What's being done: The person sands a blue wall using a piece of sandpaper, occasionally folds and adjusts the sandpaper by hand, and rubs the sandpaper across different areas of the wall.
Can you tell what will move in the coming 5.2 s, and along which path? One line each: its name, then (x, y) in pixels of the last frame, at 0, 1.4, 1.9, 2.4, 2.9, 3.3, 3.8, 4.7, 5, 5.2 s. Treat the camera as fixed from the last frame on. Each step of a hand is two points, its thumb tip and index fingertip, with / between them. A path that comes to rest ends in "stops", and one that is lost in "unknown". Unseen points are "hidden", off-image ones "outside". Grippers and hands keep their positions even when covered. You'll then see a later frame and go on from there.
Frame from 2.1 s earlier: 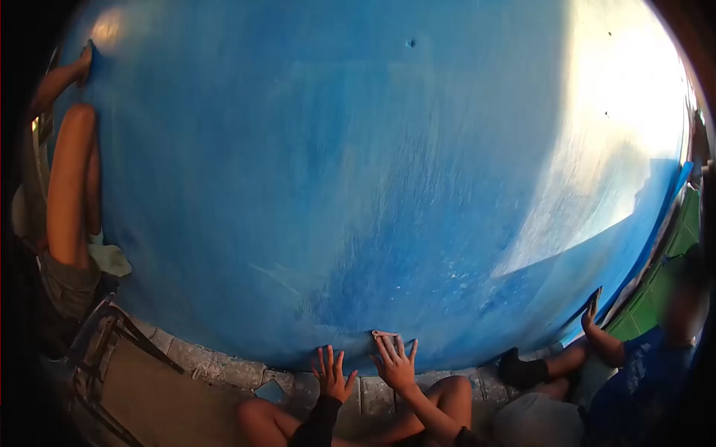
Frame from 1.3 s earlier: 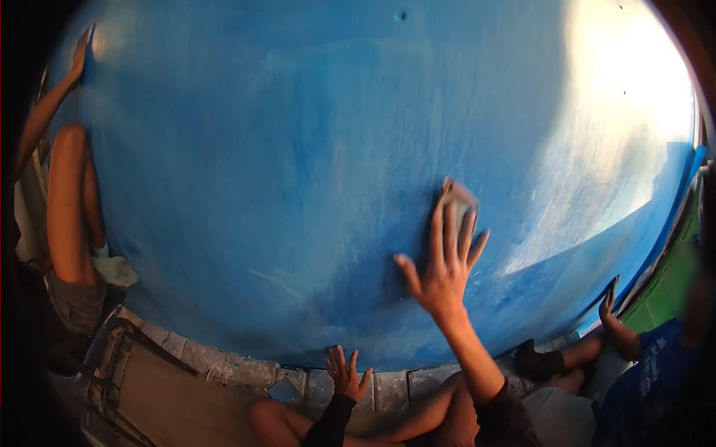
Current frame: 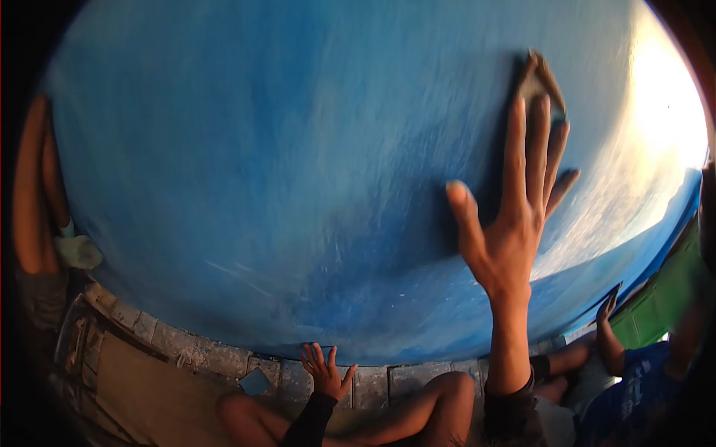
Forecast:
folded piece of sandpaper: (539, 87) (497, 248) (429, 266) (562, 102) (513, 160) (431, 298) (395, 319) (487, 115) (403, 299) (478, 128)
right hand: (442, 188)/(512, 112) (444, 292)/(478, 253) (370, 315)/(407, 270) (470, 186)/(527, 128) (431, 229)/(483, 171) (378, 334)/(412, 298) (349, 347)/(377, 318) (396, 204)/(455, 140) (360, 336)/(387, 303) (402, 220)/(452, 158)

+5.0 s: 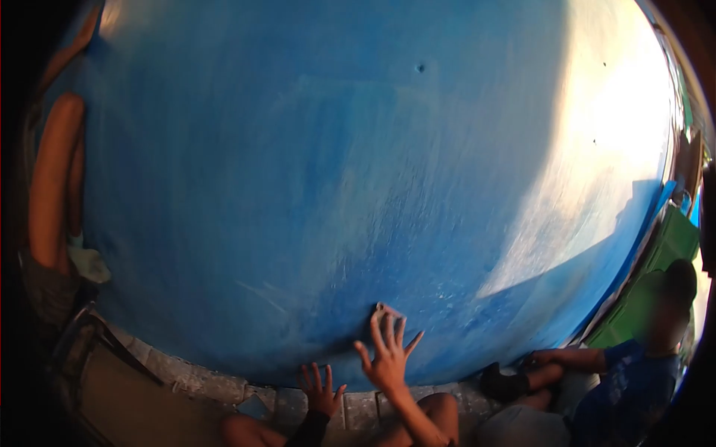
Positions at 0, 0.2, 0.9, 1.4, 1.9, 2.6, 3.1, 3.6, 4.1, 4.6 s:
folded piece of sandpaper: (387, 314) (429, 190) (403, 232) (453, 130) (386, 278) (391, 333) (431, 323) (384, 379) (383, 394) (378, 385)
right hand: (355, 345)/(375, 317) (386, 245)/(414, 208) (353, 277)/(384, 240) (406, 194)/(436, 156) (365, 312)/(375, 281) (382, 353)/(388, 334) (432, 333)/(442, 317) (372, 390)/(375, 373) (377, 391)/(377, 387) (394, 382)/(378, 383)

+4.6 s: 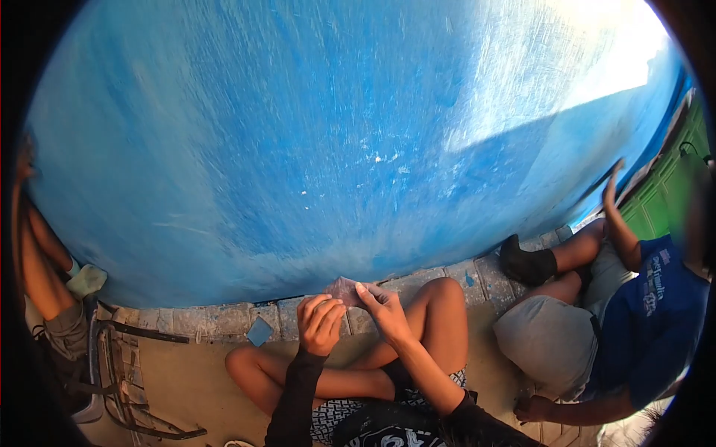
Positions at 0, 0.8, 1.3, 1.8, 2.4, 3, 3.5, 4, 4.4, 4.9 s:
folded piece of sandpaper: (346, 292) (349, 297) (333, 294) (331, 294) (331, 297) (336, 292) (352, 294) (348, 299) (346, 308) (337, 320)
left hand: (341, 313)/(340, 306) (334, 289)/(337, 287) (322, 285)/(326, 276) (323, 289)/(326, 279) (324, 293)/(325, 283) (331, 300)/(330, 299) (336, 289)/(335, 283) (334, 294)/(324, 289) (328, 306)/(332, 307) (335, 316)/(334, 313)
right hand: (362, 287)/(349, 287) (365, 288)/(353, 292) (356, 298)/(340, 307) (351, 298)/(340, 290) (348, 297)/(341, 291) (357, 300)/(346, 296) (353, 292)/(342, 298) (354, 298)/(341, 302) (354, 303)/(342, 315) (341, 325)/(350, 334)

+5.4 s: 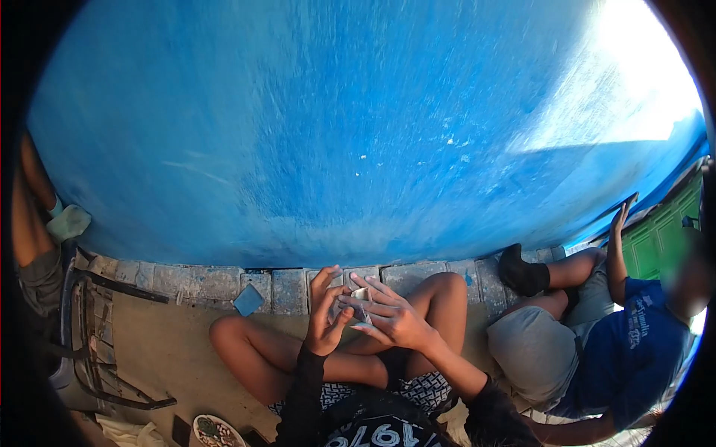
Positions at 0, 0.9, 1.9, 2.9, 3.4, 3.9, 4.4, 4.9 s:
folded piece of sandpaper: (352, 306) (481, 74) outside hidden (358, 281) (402, 292) (394, 294) (393, 290)
left hand: (352, 307)/(348, 291) (327, 291)/(332, 286) (328, 294)/(329, 290) (352, 306)/(339, 293) (300, 291)/(301, 283) (353, 146)/(323, 80) (269, 184)/(213, 172) (332, 301)/(334, 291)
right hand: (359, 325)/(359, 314) (438, 96)/(441, 52) outside (281, 42)/(243, 9) (370, 286)/(369, 273) (411, 293)/(404, 301) (404, 294)/(395, 299) (395, 289)/(389, 290)

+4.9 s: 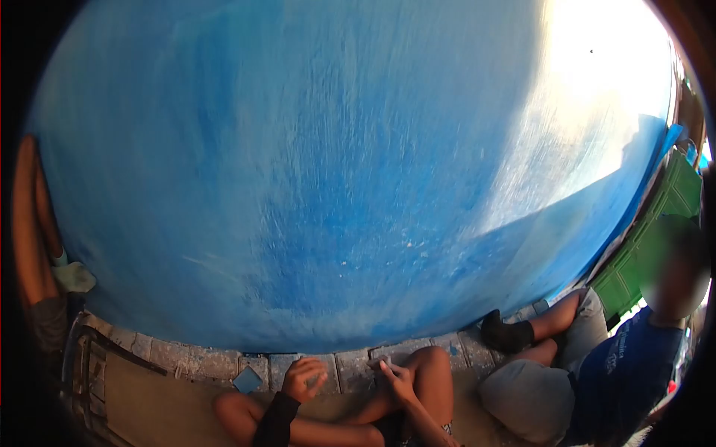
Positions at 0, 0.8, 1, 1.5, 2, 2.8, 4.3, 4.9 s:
folded piece of sandpaper: (381, 365) (362, 360) (370, 358) (368, 366) (362, 371) (342, 370) (416, 141) (349, 211)
left hand: (327, 378)/(328, 370) (329, 369)/(331, 367) (327, 372)/(332, 372) (338, 371)/(345, 374) (335, 373)/(341, 373) (347, 381)/(352, 377) (322, 360)/(324, 355) (313, 362)/(317, 355)
right hand: (383, 365)/(377, 367) (366, 344)/(366, 356) (380, 345)/(376, 355) (378, 351)/(375, 362) (369, 357)/(363, 361) (336, 357)/(337, 367) (352, 181)/(389, 135) (306, 241)/(333, 204)

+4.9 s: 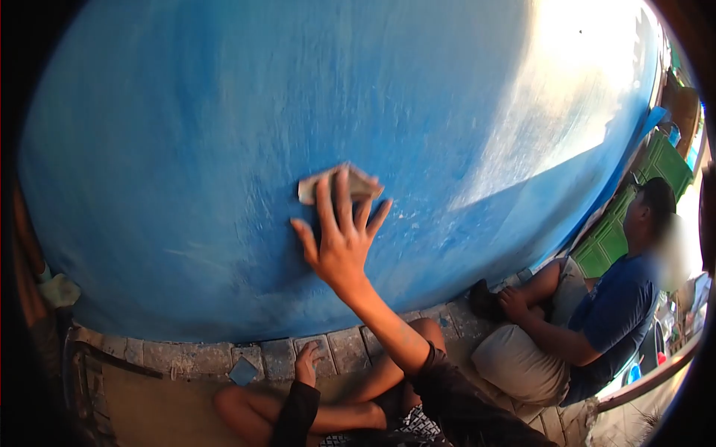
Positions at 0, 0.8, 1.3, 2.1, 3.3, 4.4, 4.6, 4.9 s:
folded piece of sandpaper: (339, 184) (319, 169) (370, 267) (380, 214) (355, 224) (413, 144) (371, 167) (338, 301)
left hand: (307, 345)/(310, 337) (308, 346)/(317, 342) (257, 349)/(285, 325) (251, 349)/(270, 321) (227, 322)/(262, 297) (239, 357)/(251, 341) (239, 351)/(251, 334) (239, 360)/(251, 344)
right hand: (295, 219)/(323, 178) (282, 217)/(300, 171) (349, 287)/(357, 264) (328, 243)/(364, 203) (323, 260)/(332, 226) (367, 180)/(387, 143) (328, 205)/(344, 171) (321, 317)/(323, 300)

